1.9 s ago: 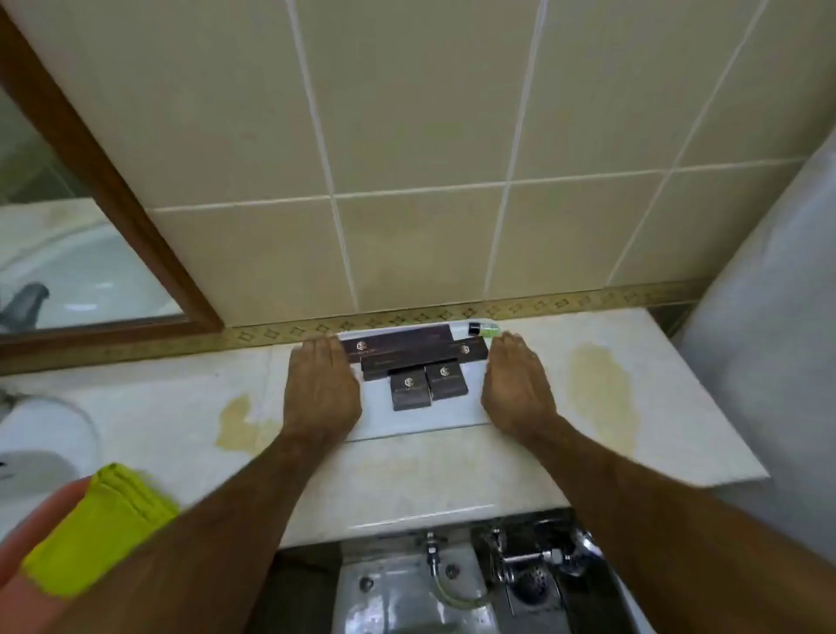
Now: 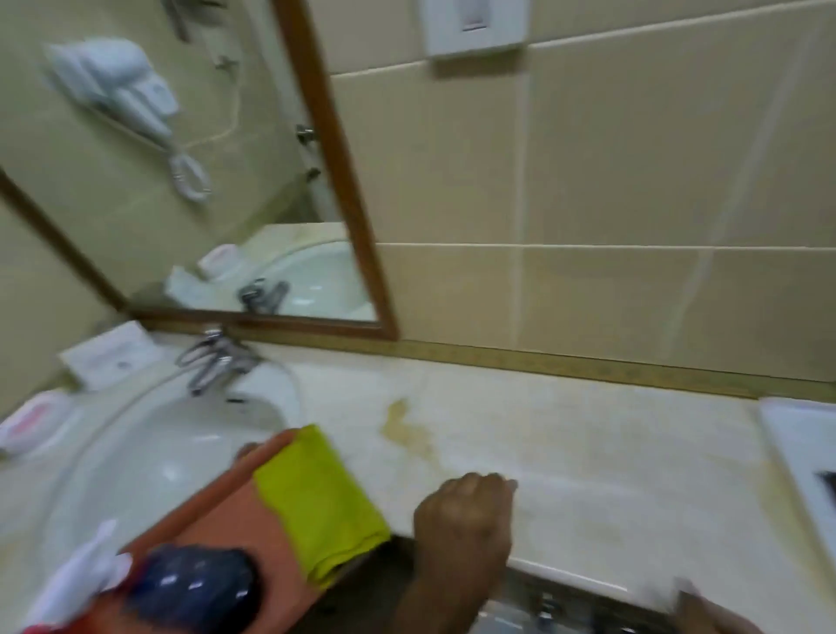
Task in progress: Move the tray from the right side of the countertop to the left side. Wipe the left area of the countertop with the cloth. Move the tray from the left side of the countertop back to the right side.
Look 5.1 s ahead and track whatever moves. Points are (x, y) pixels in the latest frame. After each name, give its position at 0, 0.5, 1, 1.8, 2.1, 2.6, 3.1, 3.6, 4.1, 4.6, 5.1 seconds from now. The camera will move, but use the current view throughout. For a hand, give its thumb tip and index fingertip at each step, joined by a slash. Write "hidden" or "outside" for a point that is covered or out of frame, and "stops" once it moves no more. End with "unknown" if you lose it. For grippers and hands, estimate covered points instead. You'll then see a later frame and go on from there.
white tray with toiletries: (810, 464) (810, 464) (810, 464) (810, 464) (810, 464) (810, 464) (810, 464) (810, 464) (810, 464) outside outside
yellow cleaning cloth: (320, 501) (282, 496) (351, 415) (407, 434) (584, 442) (720, 475) (623, 528) (377, 458) (404, 488) (399, 483) (394, 478)
left hand: (506, 493)/(496, 512) (284, 472)/(274, 481) (347, 368)/(365, 362) (366, 390)/(357, 359) (445, 408)/(429, 376) (443, 405)/(432, 375) (436, 399)/(420, 370) (333, 422)/(315, 405) (383, 428)/(348, 432) (765, 409)/(730, 414) (738, 419)/(734, 424)
right hand: outside (325, 520)/(358, 494) (389, 446)/(401, 434) (383, 416)/(405, 390) (548, 418)/(572, 385) (690, 438)/(682, 399) (596, 490)/(629, 467) (342, 444)/(354, 416) (432, 528)/(437, 483) outside outside

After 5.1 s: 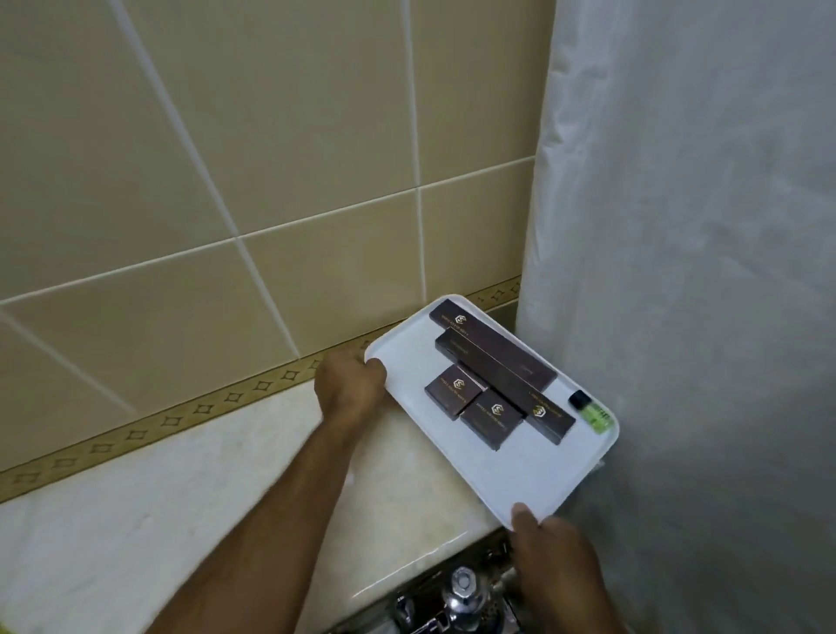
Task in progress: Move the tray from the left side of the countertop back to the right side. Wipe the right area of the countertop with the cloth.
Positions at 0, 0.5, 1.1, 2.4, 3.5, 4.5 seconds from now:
white tray with toiletries: (490, 405) (278, 476) (217, 483) (195, 495) stops
yellow cleaning cloth: outside outside outside (388, 472) (522, 426) outside
left hand: (369, 376)/(366, 384) (126, 592)/outside outside (335, 432)/(319, 397) (332, 456)/(307, 414) outside
right hand: (523, 501)/(522, 534) (380, 484)/(403, 494) (234, 522)/(265, 549) (420, 486)/(438, 434) (478, 404)/(473, 374) outside

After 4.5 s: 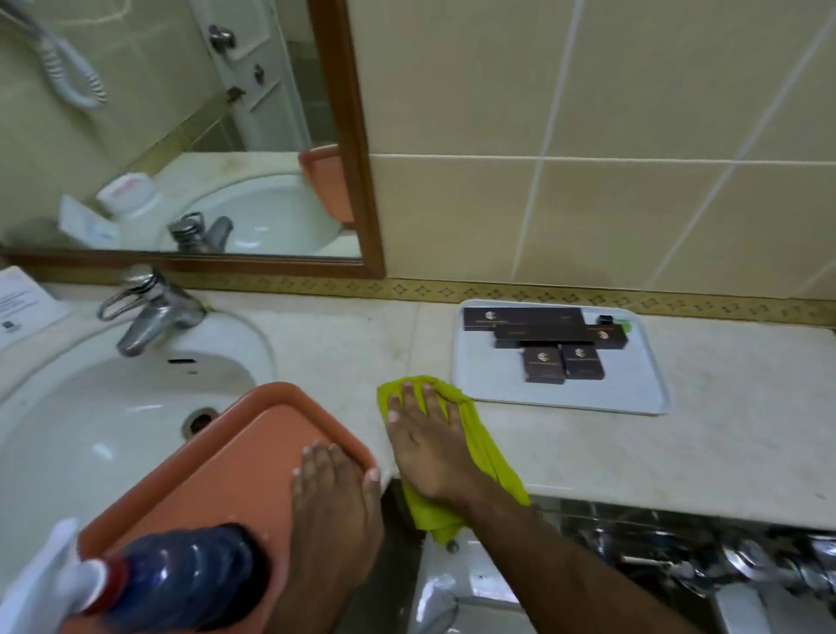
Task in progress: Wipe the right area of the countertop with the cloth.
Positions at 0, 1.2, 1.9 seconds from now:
yellow cleaning cloth: (447, 455) (404, 399) (322, 473)
left hand: (371, 476)/(335, 453) (360, 351)/(363, 353) (257, 417)/(235, 409)
right hand: (391, 418)/(392, 393) (405, 453)/(421, 457) (296, 541)/(317, 537)

